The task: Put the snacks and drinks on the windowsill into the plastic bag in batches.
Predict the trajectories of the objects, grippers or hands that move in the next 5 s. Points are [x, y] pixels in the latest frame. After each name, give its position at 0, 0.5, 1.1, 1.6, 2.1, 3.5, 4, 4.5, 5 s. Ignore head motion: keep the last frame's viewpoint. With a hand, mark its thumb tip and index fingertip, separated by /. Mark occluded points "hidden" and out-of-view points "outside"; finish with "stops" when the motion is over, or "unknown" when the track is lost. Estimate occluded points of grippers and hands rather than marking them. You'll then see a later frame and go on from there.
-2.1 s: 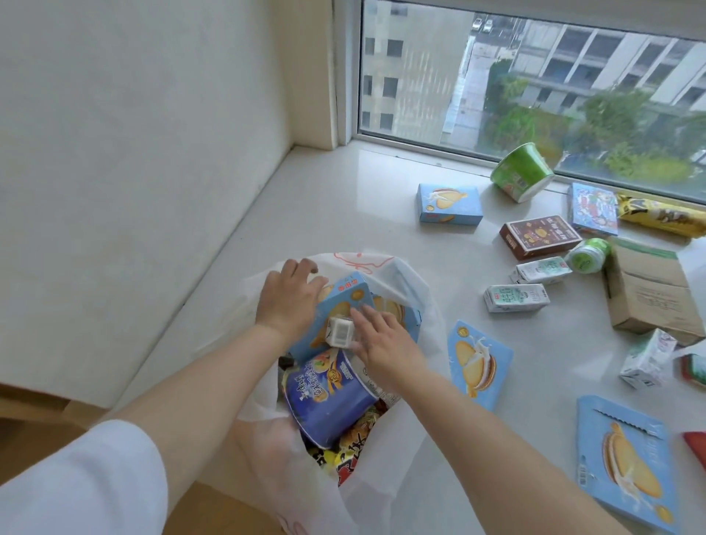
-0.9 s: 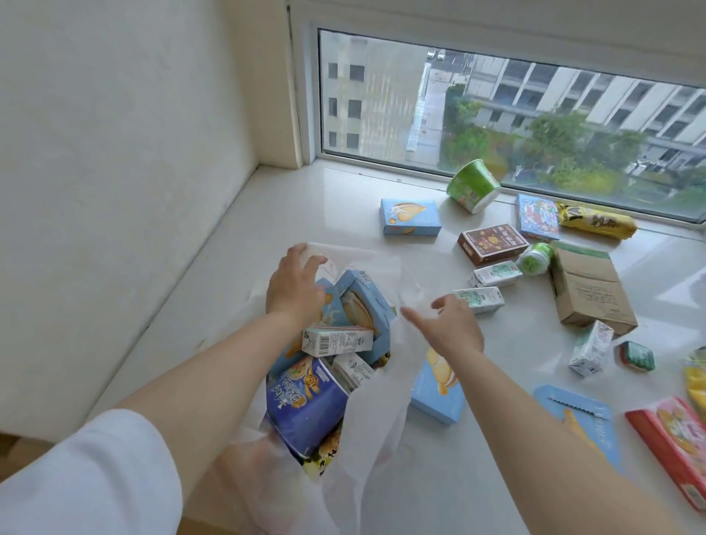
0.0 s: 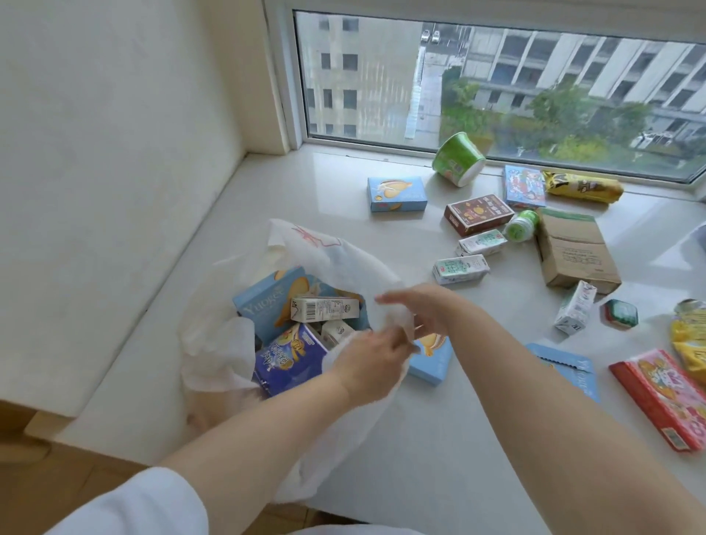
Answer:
white milk carton with red print: [575, 308] [575, 308] [575, 308] [577, 296] [546, 300] [286, 327] hidden hidden hidden
small dark green tin: [620, 314] [620, 314] [620, 314] [615, 309] [593, 324] hidden [359, 331] stops
left hand: [397, 367]/[406, 345] [448, 308]/[447, 311] [577, 305]/[563, 296] [599, 311]/[566, 288] [558, 307]/[535, 300] [295, 341]/[272, 315] [419, 236]/[419, 208] [474, 220]/[468, 203] [477, 224]/[472, 192]
right hand: [378, 297]/[389, 310] [467, 339]/[459, 339] [630, 336]/[613, 334] [615, 300]/[637, 305] [586, 321]/[598, 314] [344, 330]/[345, 300] [450, 234]/[441, 236] [524, 223]/[534, 224] [506, 212]/[525, 215]

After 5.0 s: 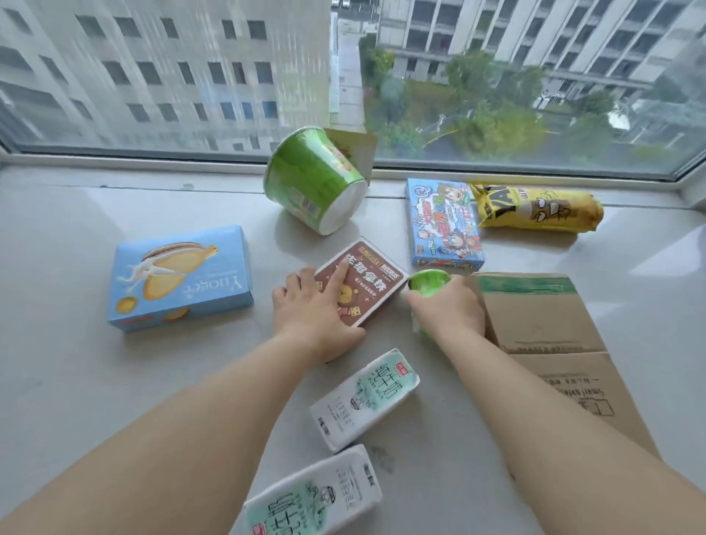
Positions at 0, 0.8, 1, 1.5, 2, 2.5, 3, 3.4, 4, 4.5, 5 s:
brown biscuit box: [355, 285] [251, 247] [251, 245] [251, 290] outside hidden hidden hidden outside hidden hidden
small green and white bottle: [428, 291] [347, 176] [341, 164] [377, 278] outside hidden outside outside hidden hidden hidden
carded gum pack: [354, 151] [354, 151] [348, 150] [366, 283] hidden hidden hidden hidden hidden hidden hidden
left hand: [361, 325]/[345, 254] [272, 262]/[224, 220] [272, 262]/[224, 220] [276, 309]/[226, 262] outside unknown
right hand: [414, 287]/[450, 284] [324, 179]/[345, 168] [308, 165]/[334, 160] [353, 260]/[378, 270] unknown

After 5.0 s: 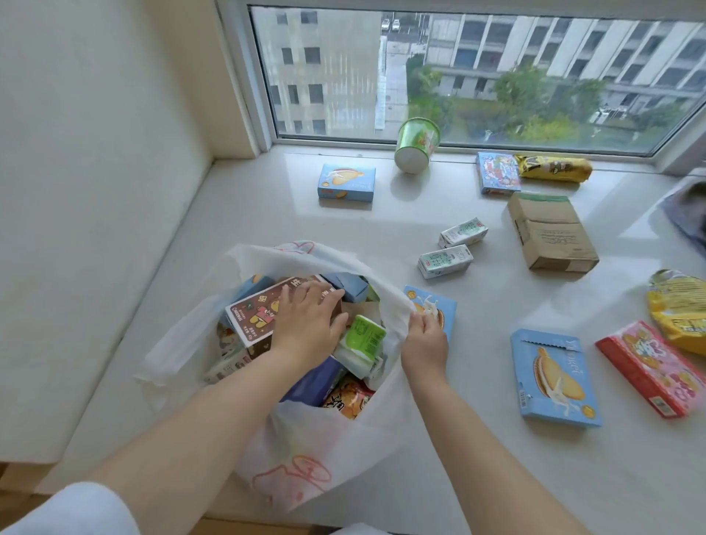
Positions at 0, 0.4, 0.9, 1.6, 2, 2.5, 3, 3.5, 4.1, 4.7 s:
white plastic bag: [289, 370] [295, 366] [295, 366] [295, 366] [295, 366] [295, 366] [295, 366] [304, 374] [312, 374] [298, 359]
brown biscuit box: [276, 312] [336, 303] stops
light blue cookie box: [432, 311] [432, 311] [437, 320] [479, 351] [472, 295] [292, 357] [318, 350] [310, 355] stops
light blue cookie box with torn strip: [555, 377] [555, 377] [534, 382] [510, 355] [509, 287] [365, 283] [351, 300] [306, 292] [250, 324] [218, 335]
left hand: [344, 309]/[342, 286] [414, 296]/[413, 278] [449, 319]/[408, 297] [481, 332]/[453, 344] [472, 288]/[446, 297] [280, 346]/[264, 360] [310, 320]/[288, 336] [217, 332]/[214, 332] [198, 340]/[189, 338] [99, 282]/[105, 301]
right hand: [417, 312]/[406, 327] [462, 330]/[458, 343] [566, 375]/[593, 379] [543, 341]/[545, 353] [536, 287]/[551, 296] [377, 303]/[403, 302] [346, 340]/[367, 294] [331, 348]/[302, 307] [271, 312]/[237, 308] [215, 390]/[193, 374]

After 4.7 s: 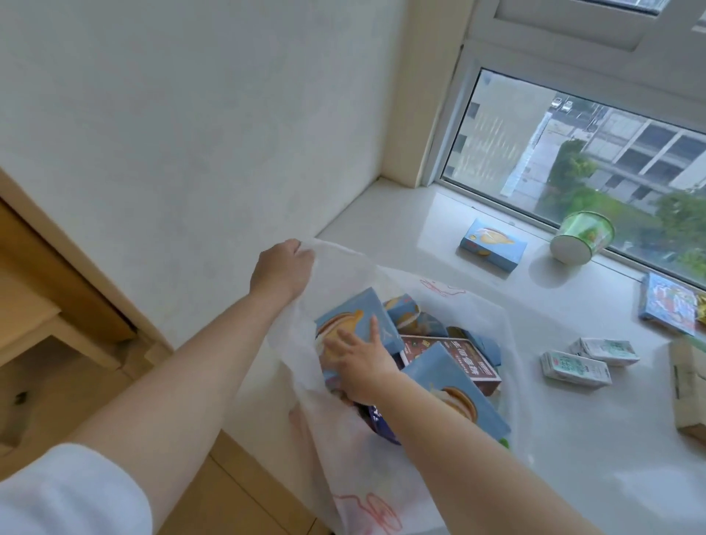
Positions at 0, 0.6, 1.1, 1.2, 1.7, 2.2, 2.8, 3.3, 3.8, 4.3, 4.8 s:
white plastic bag: [397, 386] [384, 371] stops
light blue cookie box with torn strip: [355, 331] [397, 303] stops
white and green milk carton: [576, 368] [576, 368] [576, 368] [576, 368] [582, 369] [571, 378] [596, 418] [413, 377] [416, 325] [357, 383] [352, 386]
white and green milk carton: [604, 352] [604, 352] [604, 352] [604, 352] [604, 352] [604, 369] [639, 446] [481, 437] [457, 367] [434, 375] [383, 361]
left hand: [311, 250]/[305, 265] [427, 314]/[428, 289] [631, 393]/[628, 374] [636, 399]/[631, 378] [586, 387]/[572, 350] [579, 388]/[560, 361] [622, 427]/[584, 420] [434, 400]/[396, 376] [428, 346]/[401, 307] [358, 399]/[356, 344] [338, 415]/[348, 409]
right hand: [337, 377]/[322, 352] [491, 312]/[474, 298] [677, 454]/[654, 439] [705, 467]/[679, 454] [644, 386]/[631, 363] [605, 383]/[617, 372] [633, 433]/[619, 440] [475, 428]/[483, 418] [452, 353]/[465, 357] [424, 362]/[442, 356] [376, 368]/[393, 348]

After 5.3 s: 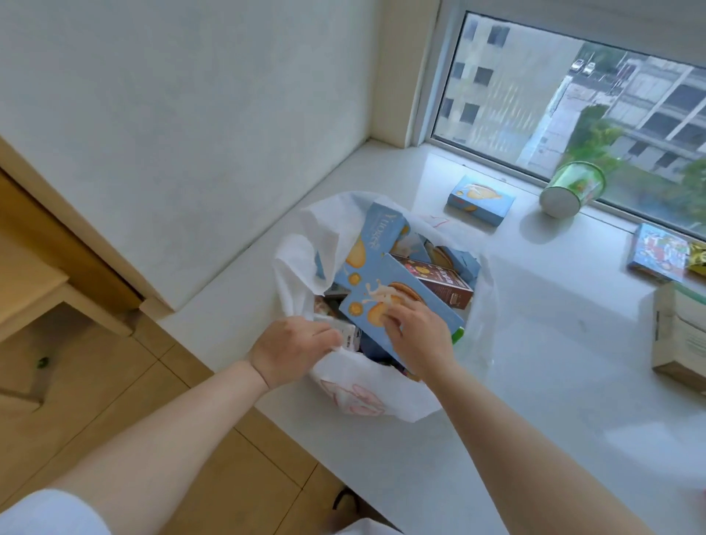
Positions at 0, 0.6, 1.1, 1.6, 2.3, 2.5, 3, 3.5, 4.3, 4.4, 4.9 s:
pink and red snack box: outside outside outside outside outside [705, 489] [659, 420] [472, 262] [464, 245] [443, 281] [469, 288]
yellow popcorn bag: outside outside outside outside outside outside outside [577, 309] [533, 308] [548, 302] [549, 283]
left hand: [326, 338]/[329, 341] [374, 298]/[387, 293] [492, 336]/[487, 321] outside outside outside outside/[654, 369] [520, 279]/[481, 225] [468, 269]/[472, 212] [445, 304]/[467, 259] [475, 305]/[481, 273]
right hand: [382, 318]/[380, 320] [540, 304]/[524, 311] [553, 362]/[543, 362] outside outside outside outside [602, 330]/[578, 313] [538, 315]/[526, 303] [552, 313]/[541, 292] [555, 288]/[542, 269]

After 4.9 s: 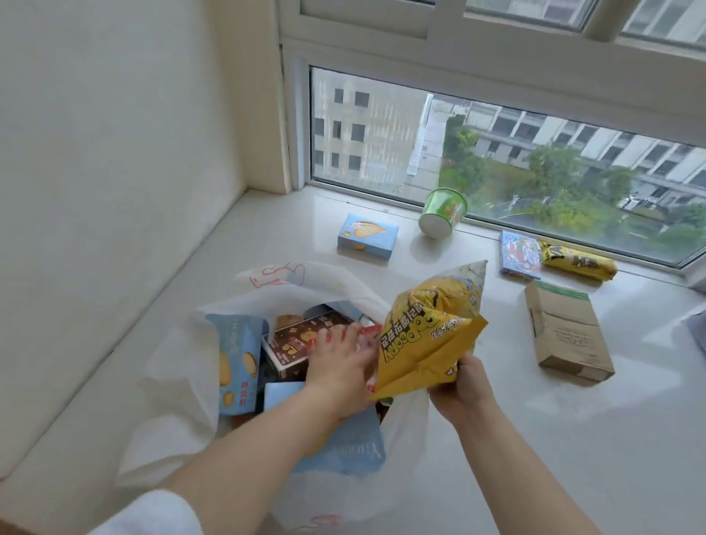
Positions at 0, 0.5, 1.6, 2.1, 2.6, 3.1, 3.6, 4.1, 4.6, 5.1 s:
white plastic bag: [276, 397] [276, 397] [349, 383] [262, 383] stops
pink and red snack box: [362, 353] [348, 402] stops
yellow popcorn bag: [430, 333] [386, 321] [263, 411] [277, 438] stops
light blue cookie box: [367, 236] [367, 236] [367, 236] [367, 236] [367, 236] [366, 239] [368, 234] [364, 275] [366, 246] [300, 377]
green instant noodle cup: [442, 213] [442, 213] [442, 213] [442, 213] [442, 213] [442, 213] [438, 215] [452, 271] [456, 307] [436, 362]
left hand: [370, 373]/[370, 334] [237, 387]/[190, 341] [172, 389]/[181, 398] [248, 361]/[222, 330] [384, 256]/[380, 237] [373, 258]/[387, 226] [388, 248]/[389, 217] [383, 287]/[379, 245] [400, 268]/[358, 192] [327, 422]/[331, 340]
right hand: [435, 341]/[419, 325] [384, 341]/[392, 329] [239, 415]/[204, 400] [302, 345]/[294, 348] [448, 283]/[435, 287] [435, 239]/[436, 225] [431, 223]/[435, 190] [443, 280]/[472, 245] [487, 312]/[456, 317] [460, 365]/[426, 376]

